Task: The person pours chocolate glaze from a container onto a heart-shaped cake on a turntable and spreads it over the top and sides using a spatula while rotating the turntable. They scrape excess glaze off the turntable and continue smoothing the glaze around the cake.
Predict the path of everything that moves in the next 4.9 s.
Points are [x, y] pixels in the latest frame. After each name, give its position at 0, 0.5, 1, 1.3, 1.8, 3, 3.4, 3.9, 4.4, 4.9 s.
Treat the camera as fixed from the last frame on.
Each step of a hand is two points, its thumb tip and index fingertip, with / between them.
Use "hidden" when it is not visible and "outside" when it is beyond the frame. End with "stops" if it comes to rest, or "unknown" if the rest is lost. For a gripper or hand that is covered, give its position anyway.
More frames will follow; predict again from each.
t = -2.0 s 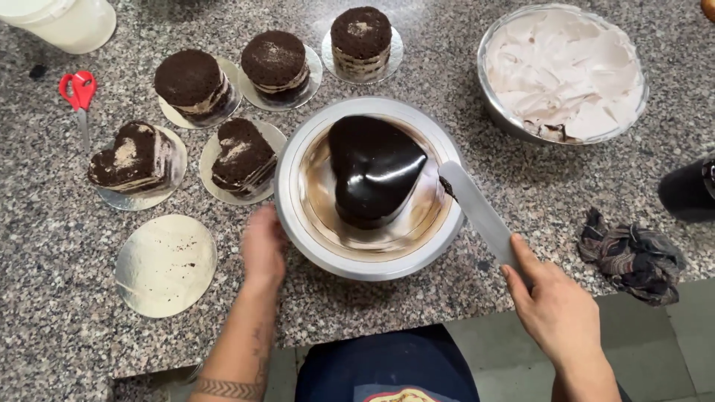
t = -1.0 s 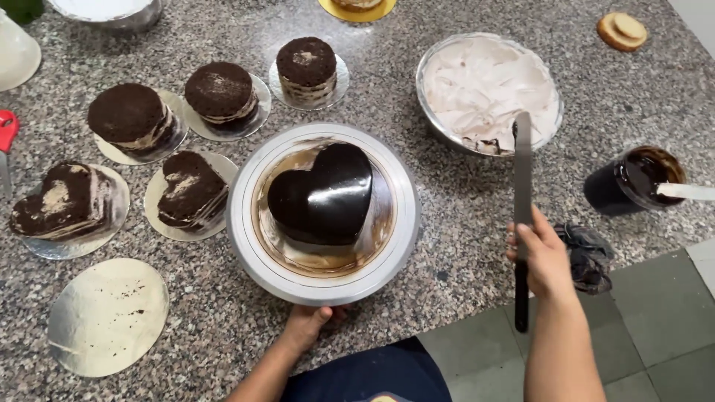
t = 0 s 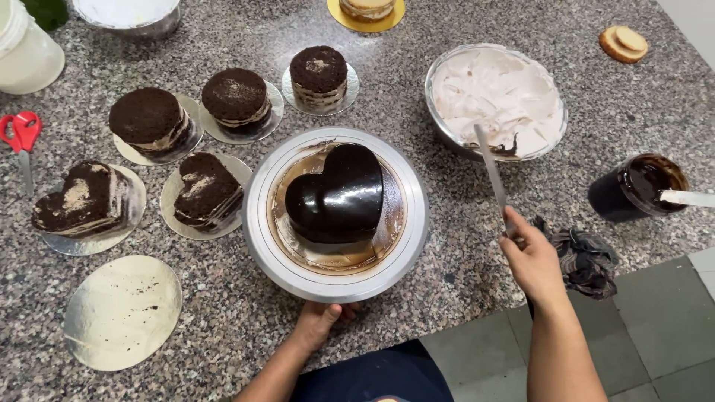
long metal spatula with black handle: [504, 207] [522, 244] [509, 250] [500, 247] [479, 251] [451, 227] [449, 234] [448, 242] [448, 247] [451, 265]
left hand: [334, 308]/[351, 299] [323, 305]/[346, 302] [268, 277]/[299, 275] [322, 300]/[325, 276] [267, 267]/[277, 251] [262, 256]/[272, 243] [284, 274]/[297, 261] [316, 287]/[327, 280] [337, 287]/[345, 281] [352, 286]/[362, 282]
right hand: [500, 242]/[505, 210] [521, 268]/[522, 241] [510, 267]/[505, 255] [502, 267]/[500, 250] [481, 268]/[484, 246] [455, 243]/[458, 220] [454, 249]/[457, 225] [454, 258]/[456, 233] [458, 270]/[458, 242] [462, 287]/[463, 258]

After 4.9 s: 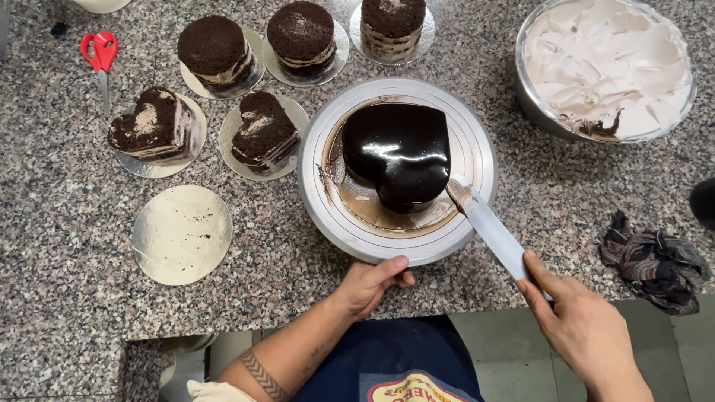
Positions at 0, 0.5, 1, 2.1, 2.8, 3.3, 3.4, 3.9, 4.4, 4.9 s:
long metal spatula with black handle: [514, 259] [559, 321] [611, 192] [546, 231] [528, 246] [522, 250] [522, 252] [513, 260] [518, 296] [572, 264]
left hand: [401, 261]/[410, 257] [392, 265]/[405, 261] [340, 240]/[349, 234] [296, 177]/[314, 170] [325, 226]/[346, 231] [380, 260]/[397, 264] [394, 263]/[411, 266] [441, 280]/[456, 272] [468, 273]/[477, 274] [414, 271]/[418, 259]
right hand: [523, 286]/[530, 254] [583, 353]/[585, 314] [599, 207]/[609, 177] [550, 251]/[562, 222] [534, 271]/[538, 247] [529, 278]/[533, 253] [528, 279]/[531, 253] [521, 289]/[522, 262] [526, 323]/[533, 294] [575, 288]/[572, 273]

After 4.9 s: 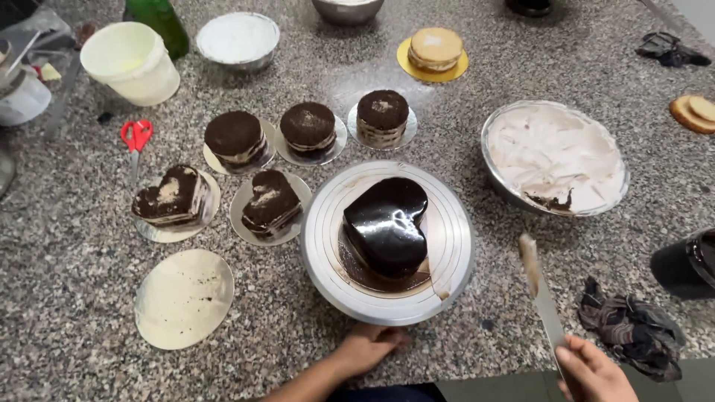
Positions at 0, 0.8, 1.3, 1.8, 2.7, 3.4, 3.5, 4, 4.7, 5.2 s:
long metal spatula with black handle: [555, 335] [559, 247] [563, 289] [566, 320] [501, 313] [498, 326] [498, 327] [500, 336] [484, 341] [468, 353]
round metal cake turntable: [388, 243] [386, 252] [387, 248] [388, 259] [387, 250] [383, 246] [382, 247] [383, 244] stops
chocolate-glazed heart cake: [388, 227] [387, 234] [390, 233] [390, 241] [387, 236] [385, 233] [385, 232] [387, 230] [390, 231] [393, 230]
left hand: [402, 343]/[406, 332] [402, 359]/[407, 345] [402, 355]/[408, 345] [392, 343]/[398, 342] [298, 254]/[314, 248] [316, 292]/[334, 294] [321, 299]/[339, 302] [358, 325]/[376, 337] [416, 354]/[425, 357] [438, 352]/[447, 350]
right hand: [562, 360]/[557, 345] [559, 260]/[561, 235] [558, 311]/[565, 276] [569, 316]/[562, 298] [511, 334]/[513, 310] [511, 352]/[511, 326] [511, 355]/[511, 328] [514, 364]/[513, 337] [500, 371]/[495, 339] [480, 377]/[474, 342]

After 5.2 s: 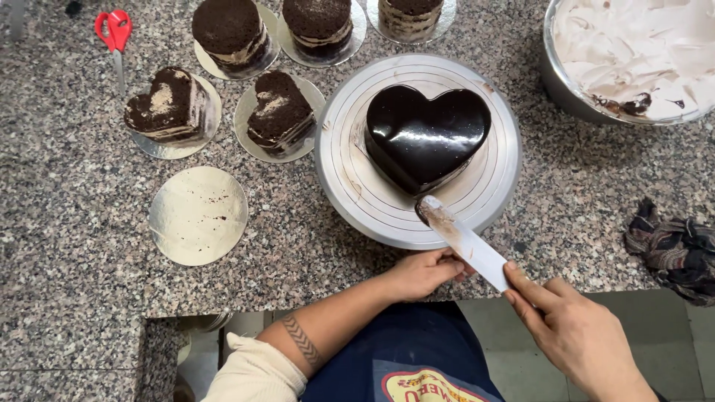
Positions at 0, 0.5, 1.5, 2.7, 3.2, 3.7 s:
long metal spatula with black handle: [498, 274] [487, 299] [622, 172] hidden hidden [537, 237]
dark crumpled cloth: [674, 252] [674, 252] [674, 252] [674, 252] [635, 222] [612, 234]
left hand: [461, 267]/[471, 266] [458, 270]/[462, 257] [443, 272]/[451, 252] unknown
right hand: [508, 298]/[506, 263] [510, 322]/[497, 283] [627, 185]/[638, 159] [598, 214]/[606, 192] [673, 208]/[681, 218] [663, 215]/[682, 194]

